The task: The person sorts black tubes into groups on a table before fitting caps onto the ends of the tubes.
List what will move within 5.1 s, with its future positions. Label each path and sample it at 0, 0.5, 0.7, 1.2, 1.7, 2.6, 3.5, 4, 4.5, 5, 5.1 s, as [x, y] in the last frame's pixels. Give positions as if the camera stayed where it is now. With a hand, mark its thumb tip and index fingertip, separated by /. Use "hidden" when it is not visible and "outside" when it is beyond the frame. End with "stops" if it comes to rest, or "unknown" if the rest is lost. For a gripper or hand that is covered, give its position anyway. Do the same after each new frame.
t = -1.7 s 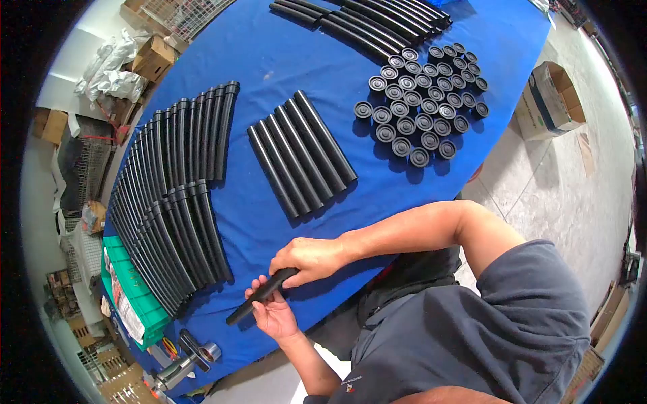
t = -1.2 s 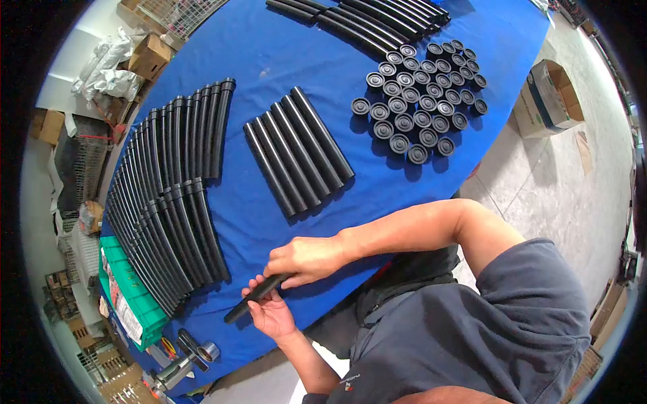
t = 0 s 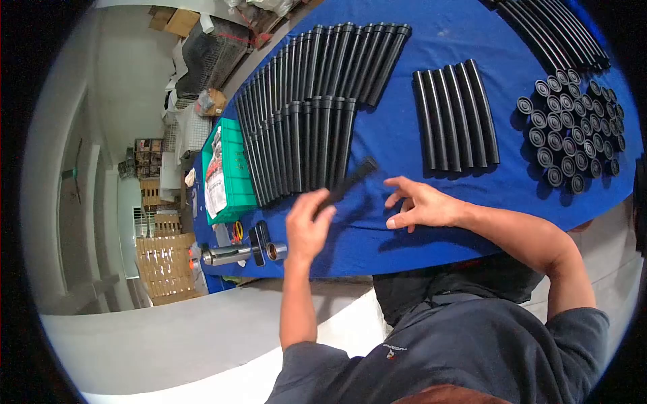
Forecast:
black tube with end cap: [340, 192] [351, 50] [352, 50] [348, 51] [351, 53] [347, 58] stops
black tube: [425, 120] [425, 120] [425, 120] [425, 120] [425, 120] [397, 144] [356, 215] [358, 212] [358, 215] stops
round black end cap: [525, 105] [525, 105] [525, 105] [525, 105] [525, 105] [525, 105] [525, 105] [525, 105] [525, 105] [507, 97] [503, 96]
left hand: [331, 209]/[326, 193] [356, 58]/[343, 52] [356, 56]/[346, 51] [355, 55]/[343, 53] [357, 55]/[338, 49] [404, 149]/[406, 134] [358, 208]/[353, 212] [354, 205]/[349, 202] [502, 127]/[507, 98] [524, 112]/[527, 92] [502, 106]/[503, 83]
right hand: [390, 223]/[384, 189] [393, 225]/[383, 208] [393, 228]/[383, 211] [393, 228]/[383, 213] [396, 228]/[387, 217] [400, 242]/[398, 237] [405, 246]/[406, 244] [402, 247]/[402, 242] [404, 246]/[408, 242] [406, 243]/[410, 239] [402, 245]/[405, 241]

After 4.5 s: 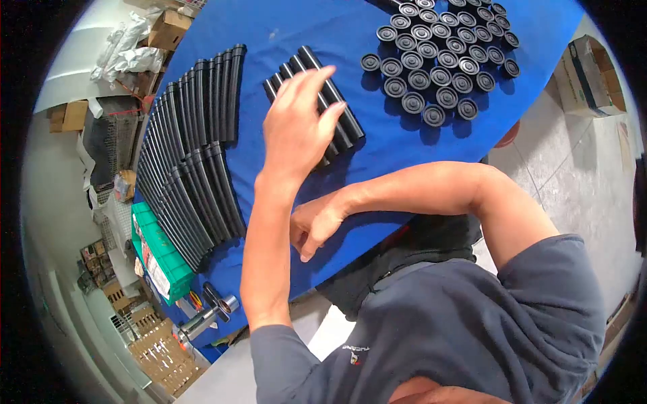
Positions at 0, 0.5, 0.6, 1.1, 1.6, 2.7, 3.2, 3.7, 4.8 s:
black tube: [257, 250] [246, 260] [246, 260] [246, 260] [248, 257] [279, 249] [283, 241] [241, 260] [274, 251]
round black end cap: [370, 63] [340, 68] [333, 69] [271, 177] stops
left hand: [338, 104]/[329, 71] [371, 69]/[366, 47] [336, 81]/[327, 57] [277, 179]/[264, 165] [268, 235]/[247, 223] [292, 258]/[280, 248] [295, 258]/[286, 246] [263, 262]/[254, 249] [291, 262]/[283, 249]
right hand: [307, 260]/[313, 252] [309, 256]/[313, 249] [307, 259]/[311, 253] [304, 261]/[310, 254] [298, 250]/[305, 246] [300, 256]/[276, 246] [300, 249]/[282, 244] [296, 258]/[264, 233] [298, 251]/[274, 249]

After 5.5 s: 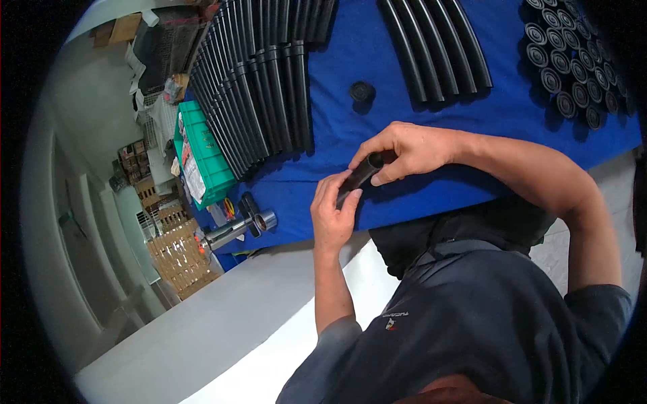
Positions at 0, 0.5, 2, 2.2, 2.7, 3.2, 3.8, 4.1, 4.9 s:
black tube: [356, 180] [337, 181] [308, 184] [307, 183] [308, 181] [329, 176] [335, 176] stops
round black end cap: [361, 93] [361, 93] [368, 142] [368, 143] [369, 145] [380, 145] [376, 153] [373, 157] [375, 159]
left hand: [359, 191]/[346, 171] [351, 178]/[374, 179] [343, 163]/[335, 151] [345, 160]/[338, 149] [339, 163]/[339, 152] [323, 183]/[319, 170] [327, 188]/[321, 172] stops
right hand: [377, 185]/[355, 170] [371, 182]/[364, 162] [367, 157]/[351, 137] [369, 157]/[353, 137] [369, 165]/[355, 141] [374, 165]/[365, 146] [371, 177]/[370, 159] stops

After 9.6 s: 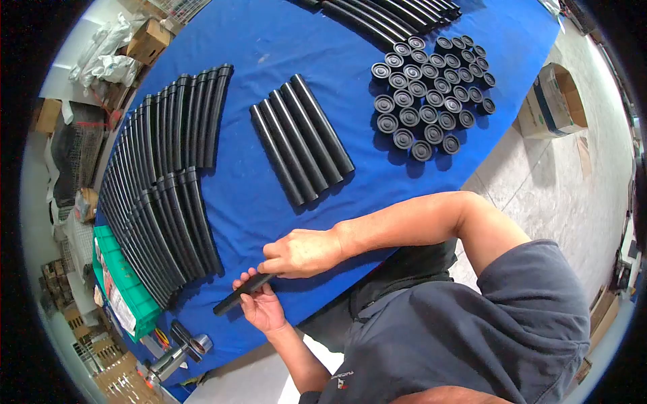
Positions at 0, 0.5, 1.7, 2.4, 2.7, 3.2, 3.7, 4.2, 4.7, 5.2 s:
right hand: [285, 279]/[270, 267] [278, 279]/[272, 264] [269, 282]/[269, 271] [282, 280]/[277, 268] [281, 283]/[278, 269] [279, 281]/[268, 262] [273, 278]/[263, 258] [275, 275]/[270, 263] [268, 276]/[259, 258] [271, 271]/[263, 256]

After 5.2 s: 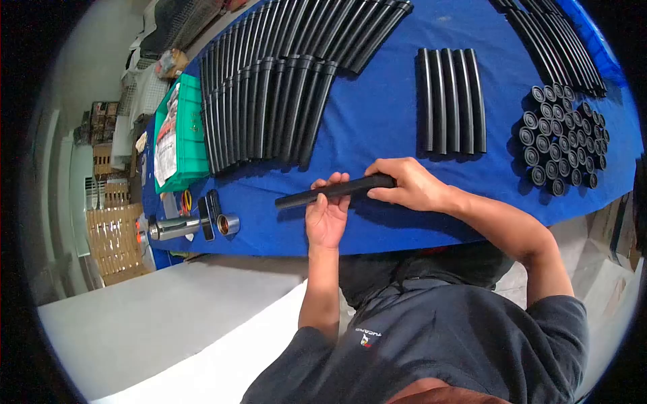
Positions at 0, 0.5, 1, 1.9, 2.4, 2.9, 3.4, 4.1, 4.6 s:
black tube: [332, 191] [333, 182] [334, 186] [348, 182] [347, 184] [335, 187] [330, 190] stops
round black end cap: [383, 182] [388, 171] [384, 172] [385, 174] [384, 175] [391, 170] [387, 182] [390, 180] [391, 177]
left hand: [322, 197]/[320, 183] [319, 207]/[330, 197] [214, 233]/[199, 233] [203, 212]/[193, 216] [294, 226]/[302, 220] [330, 189]/[331, 175] [331, 193]/[326, 180] stops

